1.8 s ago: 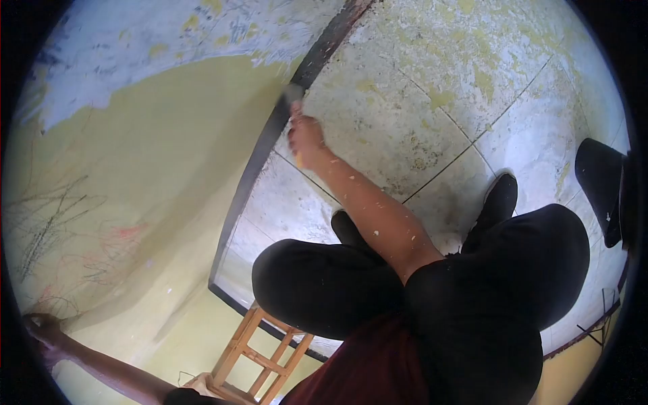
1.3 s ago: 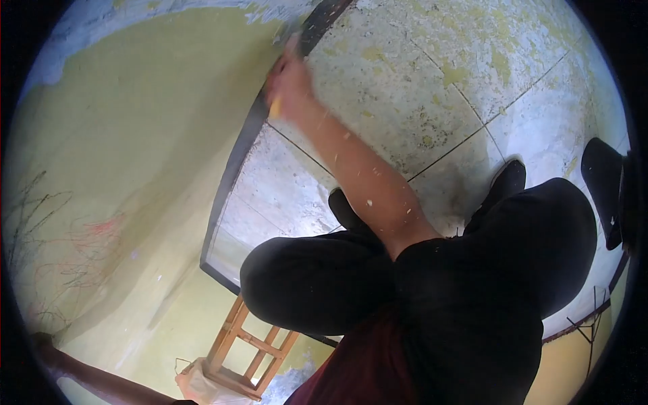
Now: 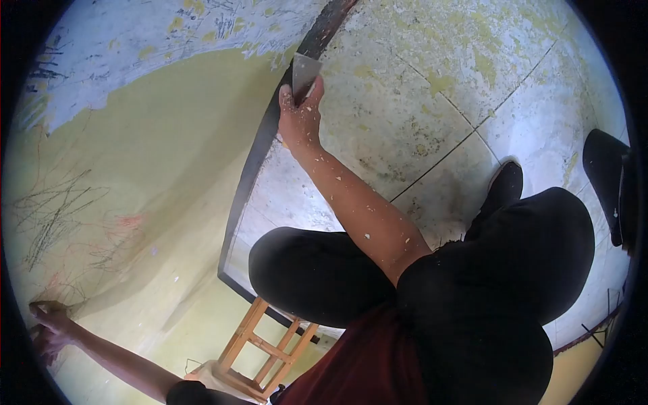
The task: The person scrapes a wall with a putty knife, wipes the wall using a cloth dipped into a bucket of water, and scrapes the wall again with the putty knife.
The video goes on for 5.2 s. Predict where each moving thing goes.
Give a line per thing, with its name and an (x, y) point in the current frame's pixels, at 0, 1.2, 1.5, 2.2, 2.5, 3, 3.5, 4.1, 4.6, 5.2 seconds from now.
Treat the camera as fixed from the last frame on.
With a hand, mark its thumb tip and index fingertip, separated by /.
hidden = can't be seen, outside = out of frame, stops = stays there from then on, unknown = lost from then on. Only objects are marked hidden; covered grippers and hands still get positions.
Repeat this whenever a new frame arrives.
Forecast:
putty knife with yellow handle: (301, 86) (287, 76) (286, 74) (288, 68) (288, 60) (280, 63) (278, 70) (279, 91) (285, 88) (296, 75)
right hand: (285, 87)/(314, 79) (284, 76)/(287, 74) (277, 74)/(276, 82) (289, 63)/(284, 73) (290, 50)/(290, 61) (277, 66)/(277, 73) (263, 77)/(272, 73) (276, 101)/(287, 81) (278, 94)/(288, 71) (291, 79)/(301, 58)

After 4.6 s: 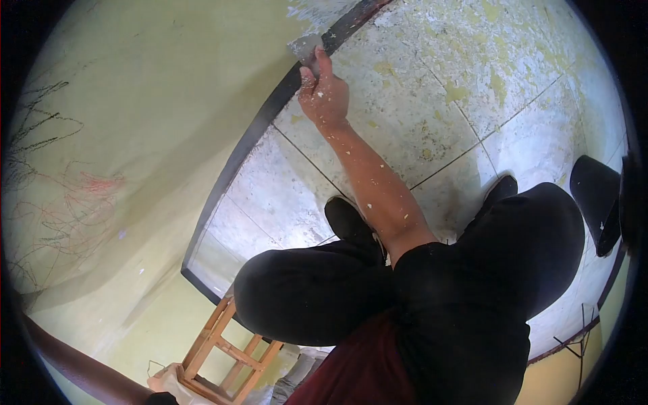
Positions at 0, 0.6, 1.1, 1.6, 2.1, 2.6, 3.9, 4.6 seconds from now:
putty knife with yellow handle: (312, 63) (327, 53) (339, 42) (328, 48) (313, 37) (328, 42) (328, 53) (311, 32)
right hand: (303, 67)/(320, 46) (322, 54)/(336, 36) (326, 41)/(337, 47) (313, 46)/(330, 57) (300, 40)/(317, 46) (324, 36)/(329, 52) (314, 42)/(324, 65) (306, 31)/(317, 46)

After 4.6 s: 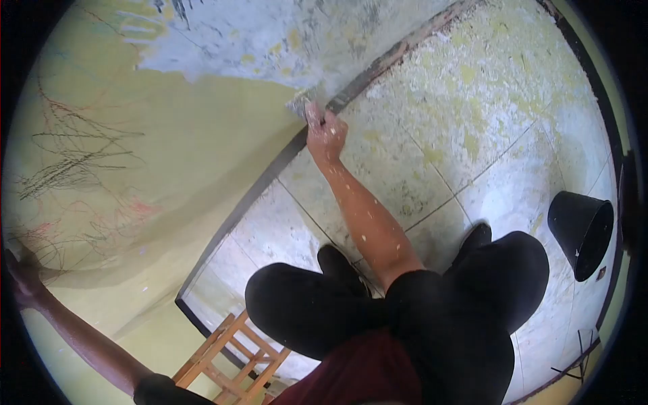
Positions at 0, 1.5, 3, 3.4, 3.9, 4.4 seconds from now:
putty knife with yellow handle: (311, 110) hidden (299, 106) (306, 119) (285, 96) (287, 97)

